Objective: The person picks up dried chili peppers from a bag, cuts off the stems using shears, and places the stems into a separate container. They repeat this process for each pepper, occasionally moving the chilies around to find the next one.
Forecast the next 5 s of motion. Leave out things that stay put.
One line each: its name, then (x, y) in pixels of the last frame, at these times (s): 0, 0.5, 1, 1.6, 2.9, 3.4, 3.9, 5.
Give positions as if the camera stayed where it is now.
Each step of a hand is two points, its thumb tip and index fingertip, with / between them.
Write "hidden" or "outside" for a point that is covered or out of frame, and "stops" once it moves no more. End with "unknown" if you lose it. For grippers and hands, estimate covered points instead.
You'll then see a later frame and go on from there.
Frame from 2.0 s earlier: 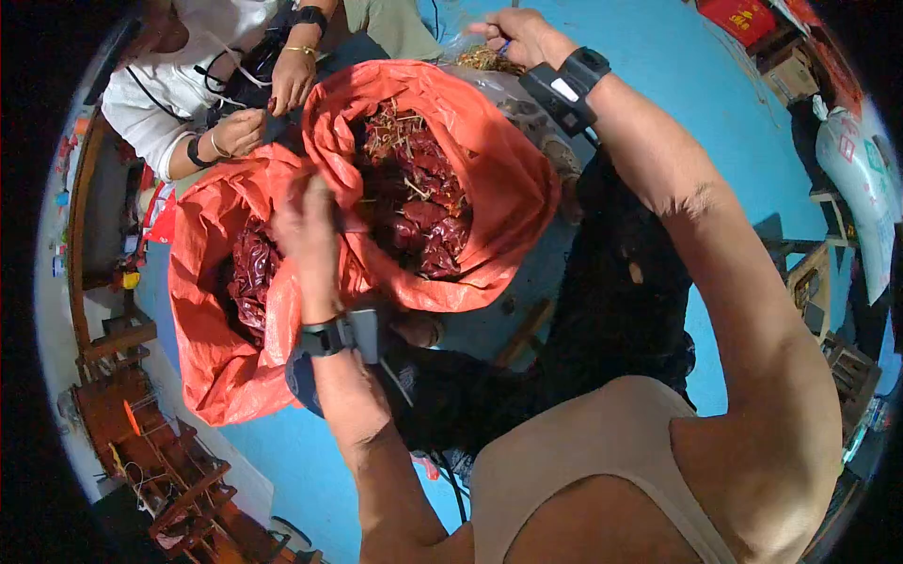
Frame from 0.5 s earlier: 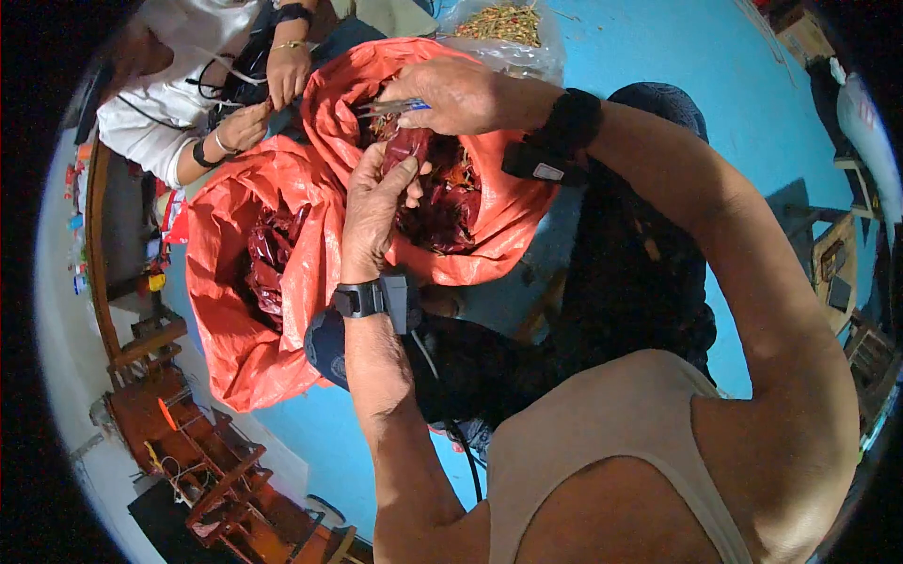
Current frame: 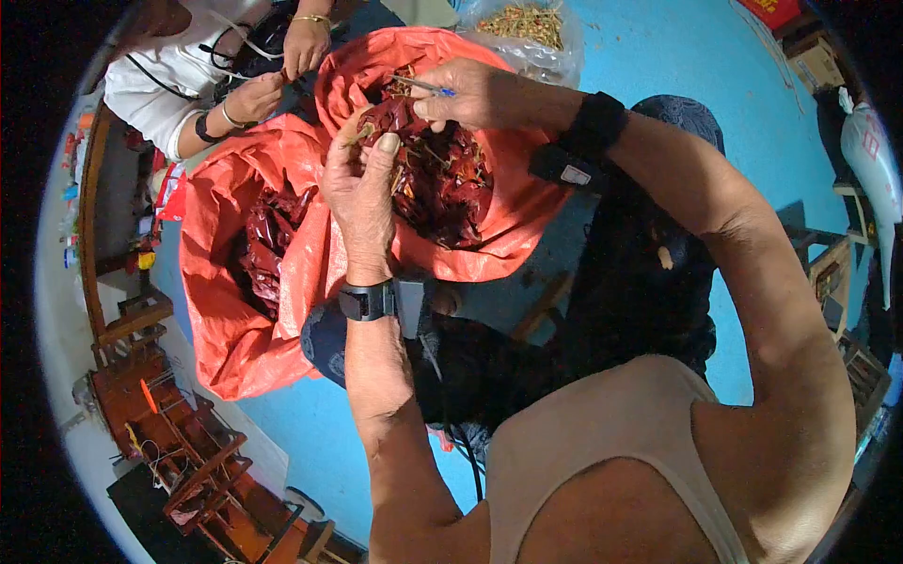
blue-handled shears: (432, 89) (429, 111) (452, 91) (435, 87) (483, 42) (510, 28) (440, 41) (466, 45)
dried red chili pepper: (391, 118) (411, 133) (433, 154) (407, 142) hidden hidden hidden hidden
dried red chili pepper: hidden hidden hidden hidden hidden (423, 182) (407, 122) (472, 144)
left hand: (390, 136)/(373, 116) (432, 136)/(428, 131) (408, 127)/(414, 125) (423, 134)/(424, 126) (411, 192)/(411, 183) (437, 193)/(430, 182) (416, 137)/(393, 114) (483, 149)/(481, 130)
right hand: (416, 112)/(423, 116) (415, 141)/(442, 122) (411, 89)/(433, 117) (407, 102)/(424, 117) (446, 8)/(440, 23) outside/(470, 21) (421, 74)/(428, 68) (419, 12)/(426, 29)

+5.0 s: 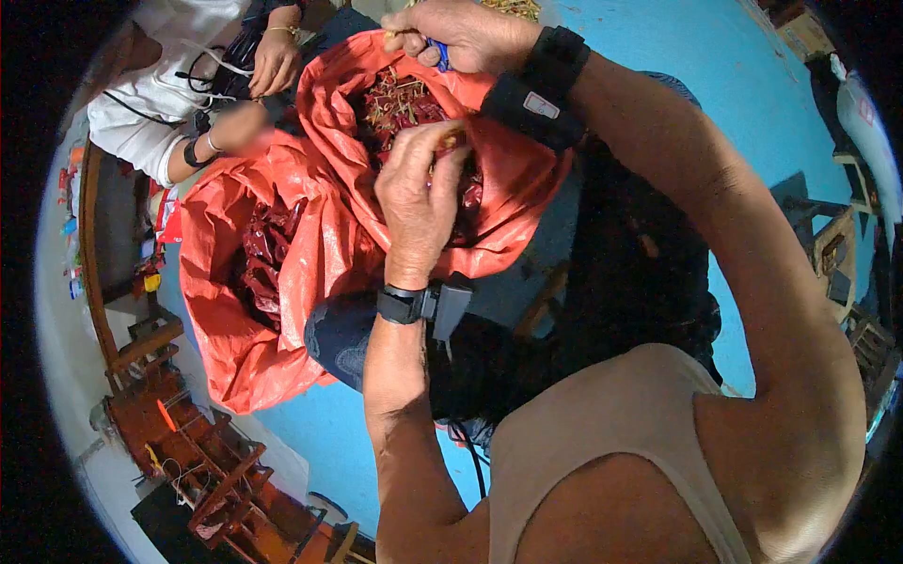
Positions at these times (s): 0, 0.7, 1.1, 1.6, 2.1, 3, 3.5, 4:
blue-handled shears: (432, 44) (452, 61) (454, 41) (455, 3) (399, 71) (388, 81) (391, 89) (387, 90)
dried red chili pepper: hidden hidden hidden (455, 152) (375, 129) (386, 138) (381, 143) (377, 144)
left hand: (457, 149)/(453, 130) (240, 216)/(212, 219) (445, 178)/(445, 165) (460, 153)/(465, 148) (401, 129)/(363, 112) (379, 138)/(402, 132) (389, 135)/(407, 135) (371, 141)/(393, 130)
right hand: (379, 17)/(389, 34) (408, 30)/(396, 46) (397, 25)/(405, 45) outside/(414, 19) (388, 105)/(399, 105) (369, 123)/(383, 130) (366, 117)/(378, 126) (360, 118)/(369, 121)

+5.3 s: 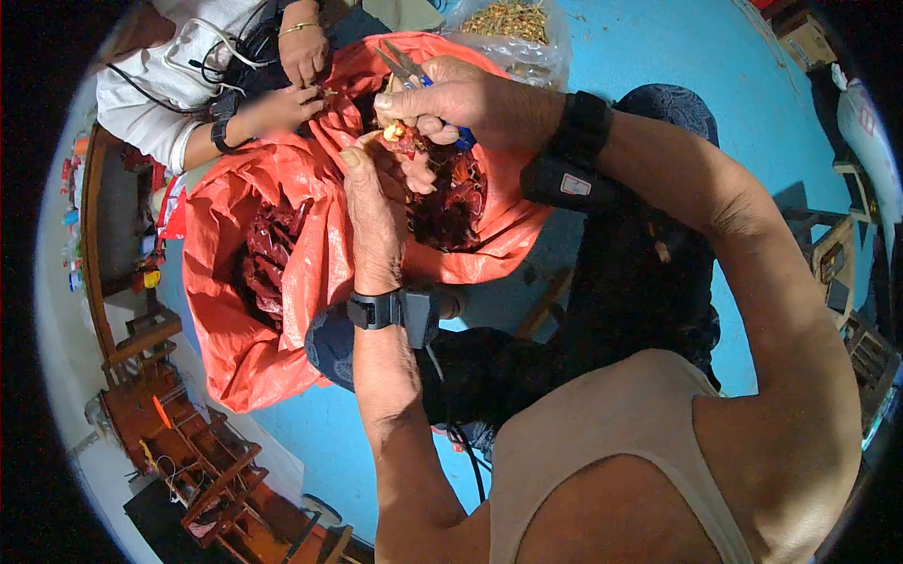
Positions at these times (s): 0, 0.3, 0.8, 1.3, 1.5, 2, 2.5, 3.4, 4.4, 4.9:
blue-handled shears: (418, 83) (414, 88) (416, 94) (463, 31) (480, 23) (491, 17) (514, 21) outside hidden hidden
left hand: (348, 140)/(394, 135) (379, 138)/(407, 145) (398, 144)/(389, 152) (241, 202)/(236, 217) (282, 202)/(250, 195) (402, 187)/(393, 176) (423, 200)/(421, 191) (429, 59)/(432, 65) (445, 15)/(433, 4) unknown
right hand: (382, 109)/(406, 128) (381, 120)/(415, 135) (386, 127)/(424, 142) outside outside outside outside outside outside unknown

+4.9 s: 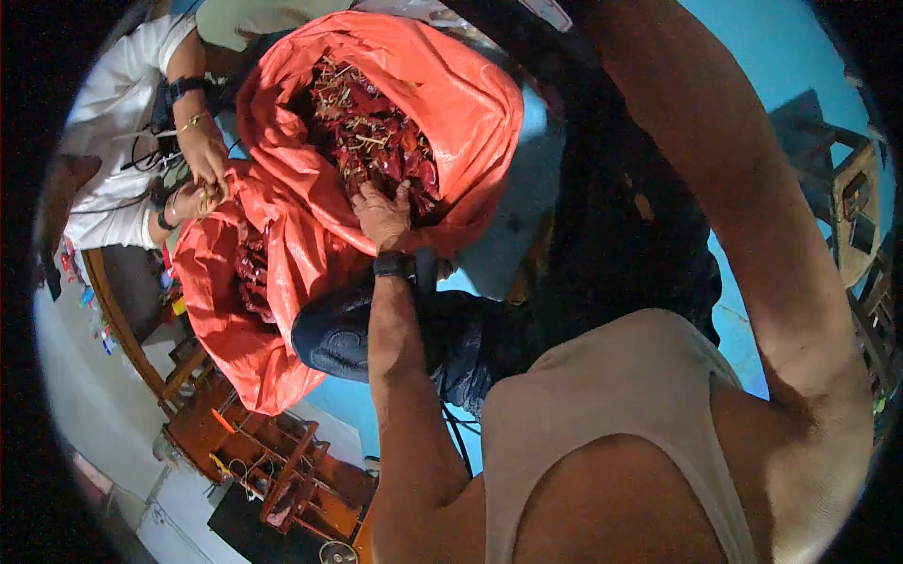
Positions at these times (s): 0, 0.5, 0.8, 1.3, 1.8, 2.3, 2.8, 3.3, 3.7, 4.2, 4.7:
blue-handled shears: hidden (388, 27) (271, 86) (308, 180) (281, 122) (273, 143) (303, 212) (310, 195) (333, 200) (299, 174) (292, 193)
dried red chili pepper: hidden (383, 203) (341, 196) (318, 198) (326, 209) (325, 226) (292, 222) (256, 227) hidden hidden hidden
dried red chili pepper: hidden hidden hidden hidden (330, 152) (329, 178) (324, 182) (318, 186) (381, 203) (359, 195) (323, 211)

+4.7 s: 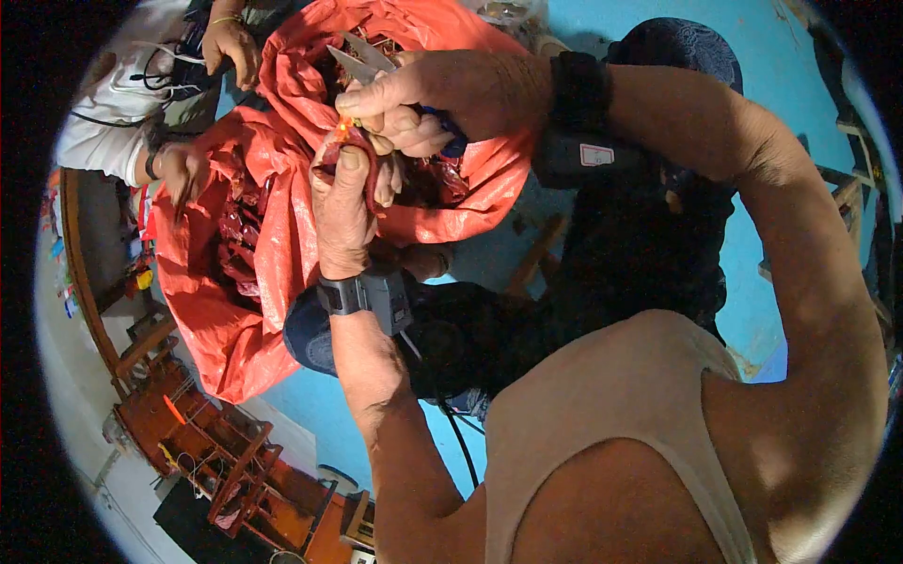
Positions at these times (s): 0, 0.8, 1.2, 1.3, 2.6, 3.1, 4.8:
blue-handled shears: (388, 80) (421, 13) outside outside (347, 103) (381, 112) outside
dried red chili pepper: (353, 158) (218, 266) hidden hidden hidden hidden hidden
dried red chili pepper: hidden hidden hidden hidden (283, 127) (317, 126) hidden
left hand: (353, 149)/(385, 140) (199, 297)/(208, 250) unknown
right hand: (351, 119)/(427, 111) outside/(401, 10) unknown

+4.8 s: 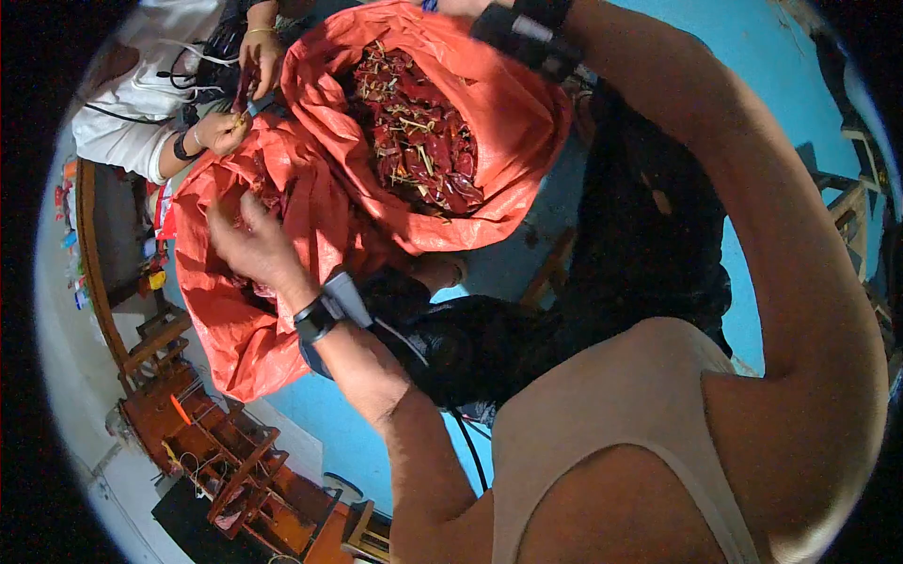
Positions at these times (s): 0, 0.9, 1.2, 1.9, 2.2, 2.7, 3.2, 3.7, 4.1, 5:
blue-handled shears: (429, 6) (379, 55) (363, 105) (372, 72) (368, 82) (369, 22) outside (358, 61) (365, 111) (377, 68)
dried red chili pepper: hidden (328, 147) (324, 147) (275, 172) (252, 186) hidden hidden hidden hidden hidden
dried red chili pepper: hidden hidden hidden hidden hidden hidden (410, 135) (347, 125) (378, 156) (377, 164)
left hand: (274, 171)/(255, 169) (308, 157)/(321, 134) (303, 160)/(314, 137) (290, 181)/(285, 171) (263, 198)/(260, 191) (435, 134)/(426, 123) (414, 146)/(410, 146) (351, 133)/(348, 123) (376, 135)/(391, 120) (342, 131)/(369, 129)
right hand: outside (355, 82)/(374, 106) (347, 141)/(394, 149) (348, 98)/(375, 114) (349, 114)/(375, 116) (345, 41)/(374, 61) (350, 24)/(377, 38) (335, 104)/(372, 89) (360, 135)/(373, 113) (360, 118)/(408, 123)

